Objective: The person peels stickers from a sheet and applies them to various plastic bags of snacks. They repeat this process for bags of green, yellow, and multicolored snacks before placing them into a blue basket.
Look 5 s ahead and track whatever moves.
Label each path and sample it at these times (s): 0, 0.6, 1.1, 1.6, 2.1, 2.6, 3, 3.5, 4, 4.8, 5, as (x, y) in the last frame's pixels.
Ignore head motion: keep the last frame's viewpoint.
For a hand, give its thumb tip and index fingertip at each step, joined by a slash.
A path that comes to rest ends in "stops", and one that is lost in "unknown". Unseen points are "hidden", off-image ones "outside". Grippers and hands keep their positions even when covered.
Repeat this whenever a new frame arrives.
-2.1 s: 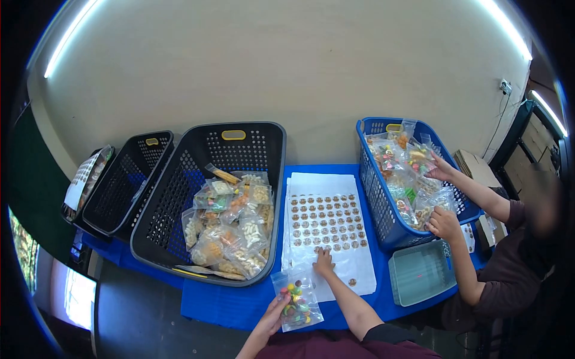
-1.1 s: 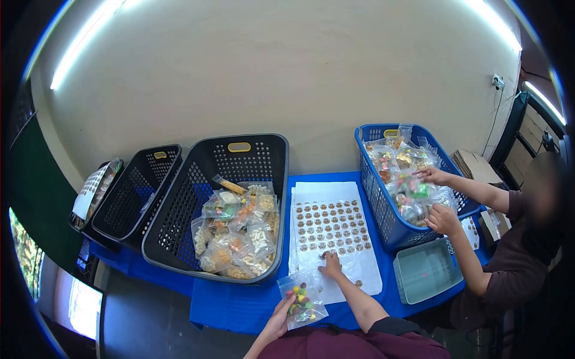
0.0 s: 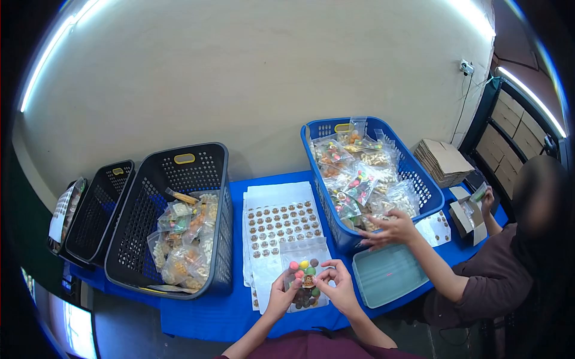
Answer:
clear bag of multicolored snacks: (305, 275) (340, 271) (363, 271) (364, 276) (348, 284) (295, 293) (274, 300) (284, 306) (294, 295) (354, 273) (358, 273)
small round brown sticker: (308, 281) (344, 276) (365, 276) (367, 282) (346, 291) (292, 300) (269, 306) (280, 310) (294, 300) (353, 277) (357, 279)
left hand: (299, 279)/(298, 269) (341, 277)/(333, 265) (362, 278)/(355, 267) (365, 286)/(353, 271) (348, 295)/(343, 286) (296, 306)/(292, 295) (270, 311)/(269, 303) (275, 308)/(280, 304) (288, 298)/(291, 296) (350, 280)/(348, 275) (356, 282)/(354, 276)
right hand: (315, 281)/(323, 268) (350, 276)/(356, 261) (373, 276)/(380, 259) (372, 276)/(370, 273) (349, 282)/(349, 278) (295, 296)/(295, 293) (273, 304)/(274, 300) (283, 310)/(283, 303) (293, 306)/(296, 296) (357, 276)/(352, 274) (361, 277)/(356, 275)

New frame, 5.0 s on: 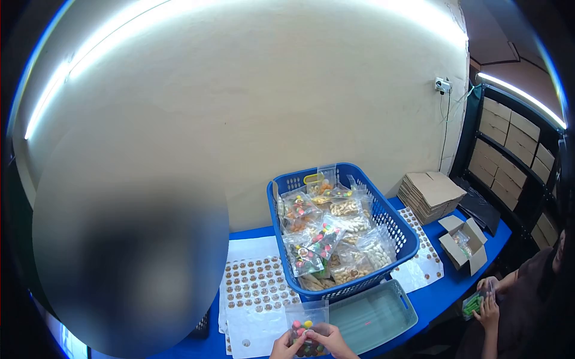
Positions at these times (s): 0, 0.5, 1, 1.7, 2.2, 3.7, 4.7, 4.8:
clear bag of multicolored snacks: (308, 329) (313, 325) (319, 327) (345, 328) (346, 325) (254, 329) (328, 352) (335, 355)
small round brown sticker: (306, 335) (312, 330) (318, 333) (345, 336) (344, 332) hidden hidden hidden
left hand: (304, 338)/(305, 332) (308, 331)/(308, 327) (312, 329)/(312, 330) (343, 343)/(337, 332) (335, 323)/(334, 324) (251, 342)/(247, 333) (328, 342)/(328, 340) (337, 339)/(337, 338)
right hand: (310, 334)/(308, 330) (315, 327)/(314, 326) (318, 336)/(318, 328) (349, 329)/(346, 330) (345, 337)/(346, 331) (262, 341)/(264, 347) (332, 353)/(340, 349) (340, 354)/(348, 353)

